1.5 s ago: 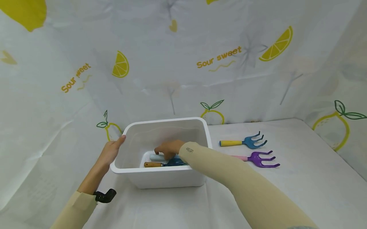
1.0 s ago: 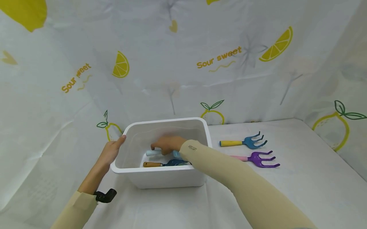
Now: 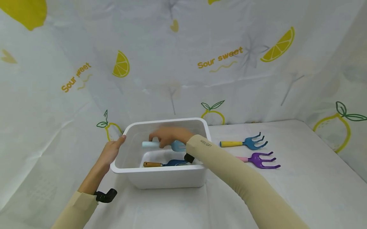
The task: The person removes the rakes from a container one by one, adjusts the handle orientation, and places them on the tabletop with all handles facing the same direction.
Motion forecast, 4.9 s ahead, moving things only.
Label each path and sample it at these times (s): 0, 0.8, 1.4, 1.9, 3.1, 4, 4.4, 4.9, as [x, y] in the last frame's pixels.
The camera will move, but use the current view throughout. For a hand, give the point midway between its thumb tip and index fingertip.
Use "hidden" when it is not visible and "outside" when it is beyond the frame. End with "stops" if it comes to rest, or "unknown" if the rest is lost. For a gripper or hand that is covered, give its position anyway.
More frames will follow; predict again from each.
light blue hand rake: [168, 145] [169, 135] [188, 125] [227, 134] [263, 163] [260, 182] stops
right hand: [158, 145] [158, 134] [177, 123] [215, 134] [249, 159] [247, 183] stops

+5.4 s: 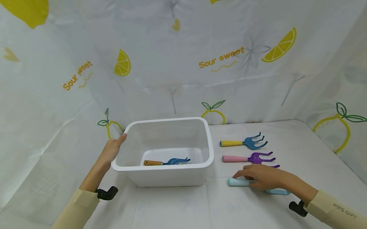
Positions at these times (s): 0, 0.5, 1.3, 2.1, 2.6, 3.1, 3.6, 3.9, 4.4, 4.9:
light blue hand rake: [260, 184] [268, 188] stops
right hand: [246, 184] [244, 178] [233, 155] [220, 139] [207, 133] [199, 131] [186, 130] [179, 130] [167, 135] [158, 139]

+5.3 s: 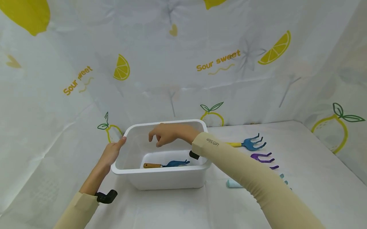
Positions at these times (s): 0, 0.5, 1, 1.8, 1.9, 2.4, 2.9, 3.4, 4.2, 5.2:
blue rake with wooden handle: [166, 165] [166, 165] [166, 165] [166, 165] [166, 165] [168, 165] [166, 162] [165, 160] [163, 147] [163, 143]
right hand: [156, 145] [154, 154] [155, 161] [160, 167] [159, 167] [161, 167] [158, 161] [156, 159] [153, 146] [153, 142]

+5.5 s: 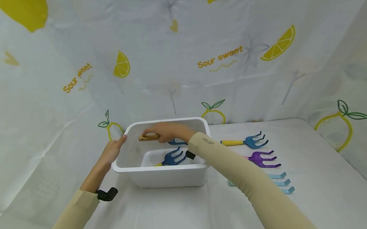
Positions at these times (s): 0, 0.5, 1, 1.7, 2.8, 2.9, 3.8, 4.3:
blue rake with wooden handle: [165, 139] [170, 133] [187, 122] [220, 120] [259, 130] [263, 129] [288, 133] [293, 138]
right hand: [155, 138] [159, 133] [178, 121] [209, 118] [252, 123] [255, 122] [279, 129] [287, 136]

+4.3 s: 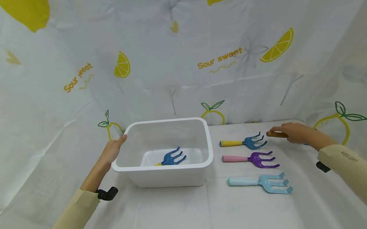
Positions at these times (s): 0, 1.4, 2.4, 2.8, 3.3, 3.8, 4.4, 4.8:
right hand: [285, 137] [283, 145] [270, 126] [256, 121] [234, 115] [207, 119] [194, 125] [182, 129]

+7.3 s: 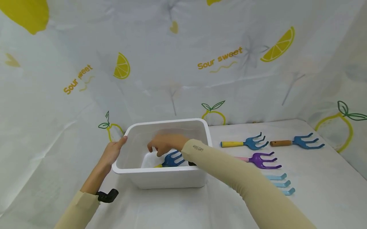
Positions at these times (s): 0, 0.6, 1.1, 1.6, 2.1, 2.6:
right hand: [159, 154] [156, 166] [158, 171] [162, 171] [165, 170] [164, 167]

